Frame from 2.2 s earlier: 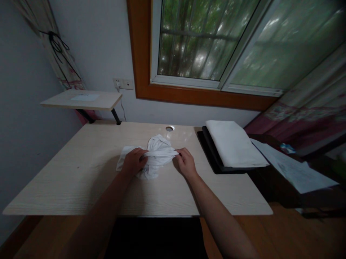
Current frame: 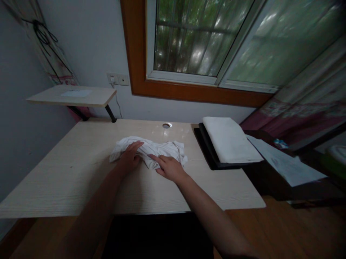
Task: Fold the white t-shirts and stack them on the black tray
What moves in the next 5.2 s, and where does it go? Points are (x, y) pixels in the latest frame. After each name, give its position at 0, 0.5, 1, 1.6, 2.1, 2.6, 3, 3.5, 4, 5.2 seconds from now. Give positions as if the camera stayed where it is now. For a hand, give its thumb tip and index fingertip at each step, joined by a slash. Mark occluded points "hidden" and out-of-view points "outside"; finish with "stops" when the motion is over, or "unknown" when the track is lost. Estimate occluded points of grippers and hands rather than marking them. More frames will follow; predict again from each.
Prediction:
white t-shirt: (152, 151) (164, 149) (166, 146) (159, 147) (159, 143) (156, 142) (151, 142) (150, 142) (150, 144) (153, 156)
left hand: (136, 156)/(144, 144) (143, 156)/(144, 143) (129, 145)/(131, 142) (120, 140)/(122, 138) (114, 139)/(107, 129) (142, 154)/(146, 148) (131, 148)/(134, 144) (154, 170)/(154, 167) (141, 159)/(142, 153) (134, 158)/(131, 149)
right hand: (157, 169)/(152, 158) (193, 145)/(192, 140) unknown

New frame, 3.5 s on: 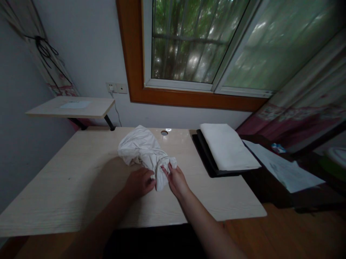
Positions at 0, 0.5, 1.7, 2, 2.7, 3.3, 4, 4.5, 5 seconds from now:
white t-shirt: (148, 152) (148, 154) (151, 166) (150, 166) (159, 187) (144, 180) (146, 184) (149, 167) (148, 168)
left hand: (152, 180)/(152, 177) (140, 169)/(140, 163) (132, 169)/(129, 160) (135, 181)/(132, 167) (144, 177)/(147, 173) (126, 154)/(123, 158) (112, 172)/(114, 169) (120, 140)/(113, 127) (137, 175)/(141, 171)
right hand: (168, 164)/(168, 161) (178, 159)/(177, 157) (185, 156)/(185, 149) (169, 163)/(166, 152) (177, 177)/(168, 169) (180, 151)/(181, 155) (193, 169)/(193, 169) (190, 133)/(193, 124) (169, 176)/(167, 169)

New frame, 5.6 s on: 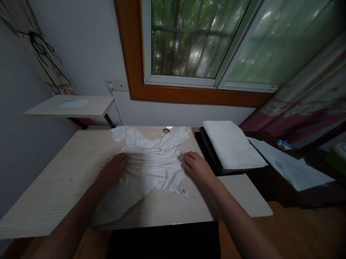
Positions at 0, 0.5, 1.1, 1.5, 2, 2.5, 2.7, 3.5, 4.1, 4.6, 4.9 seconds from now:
white t-shirt: (149, 164) (148, 159) (149, 145) (148, 146) (148, 146) (152, 152) (152, 156) (155, 171) (152, 176) (152, 190) (153, 192)
left hand: (121, 166)/(130, 160) (137, 166)/(139, 160) (136, 154)/(139, 148) (142, 172)/(140, 169) (133, 162)/(134, 163) (132, 163)/(133, 164) (134, 170)/(135, 172) (135, 175)/(138, 174) (124, 171)/(125, 172) (125, 184)/(125, 187) (129, 172)/(135, 169)
right hand: (185, 163)/(183, 163) (171, 169)/(168, 164) (175, 152)/(171, 149) (171, 165)/(171, 159) (181, 158)/(179, 157) (188, 155)/(188, 158) (189, 154)/(187, 160) (178, 173)/(185, 178) (175, 165)/(174, 164) (175, 178)/(175, 182) (172, 170)/(164, 158)

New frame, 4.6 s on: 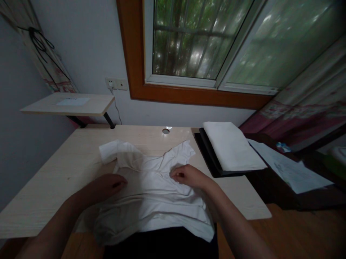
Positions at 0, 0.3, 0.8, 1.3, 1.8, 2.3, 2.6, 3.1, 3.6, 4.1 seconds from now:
left hand: (124, 183)/(124, 187) (128, 172)/(135, 169) (132, 159)/(137, 149) (135, 162)/(136, 161) (125, 169)/(129, 163) (129, 171)/(132, 170) (139, 176)/(143, 168) (132, 190)/(138, 179) (137, 162)/(138, 156) (139, 152)/(140, 145)
right hand: (175, 178)/(174, 183) (172, 170)/(164, 159) (173, 147)/(171, 141) (172, 159)/(168, 155) (180, 163)/(178, 157) (168, 166)/(166, 160) (167, 169)/(164, 162) (166, 180)/(164, 172) (163, 160)/(161, 154) (169, 152)/(167, 147)

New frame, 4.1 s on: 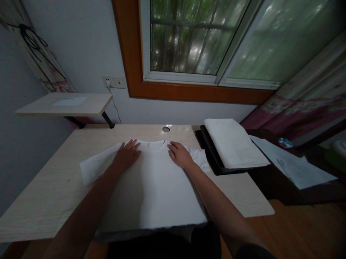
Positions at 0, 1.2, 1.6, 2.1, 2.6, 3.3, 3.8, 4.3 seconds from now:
left hand: (139, 152)/(140, 145) (133, 147)/(134, 140) (145, 155)/(144, 146) (128, 153)/(127, 144) (122, 150)/(122, 142) (127, 150)/(130, 145) (142, 156)/(144, 149) (131, 151)/(135, 151)
right hand: (170, 152)/(168, 146) (170, 145)/(168, 139) (157, 155)/(158, 146) (176, 150)/(175, 143) (190, 152)/(188, 147) (198, 160)/(198, 154) (195, 162)/(195, 156) (199, 160)/(199, 154)

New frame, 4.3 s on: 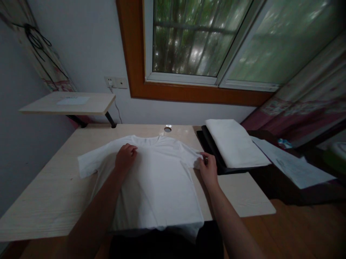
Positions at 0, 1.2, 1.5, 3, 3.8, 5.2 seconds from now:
left hand: (134, 150)/(138, 150) (134, 150)/(136, 144) (135, 150)/(136, 143) (150, 150)/(153, 145) (169, 141)/(171, 133) (173, 140)/(175, 135)
right hand: (201, 159)/(201, 154) (204, 154)/(199, 150) (187, 161)/(182, 155) (190, 169)/(187, 166) (190, 167)/(188, 165) (185, 172)/(180, 166)

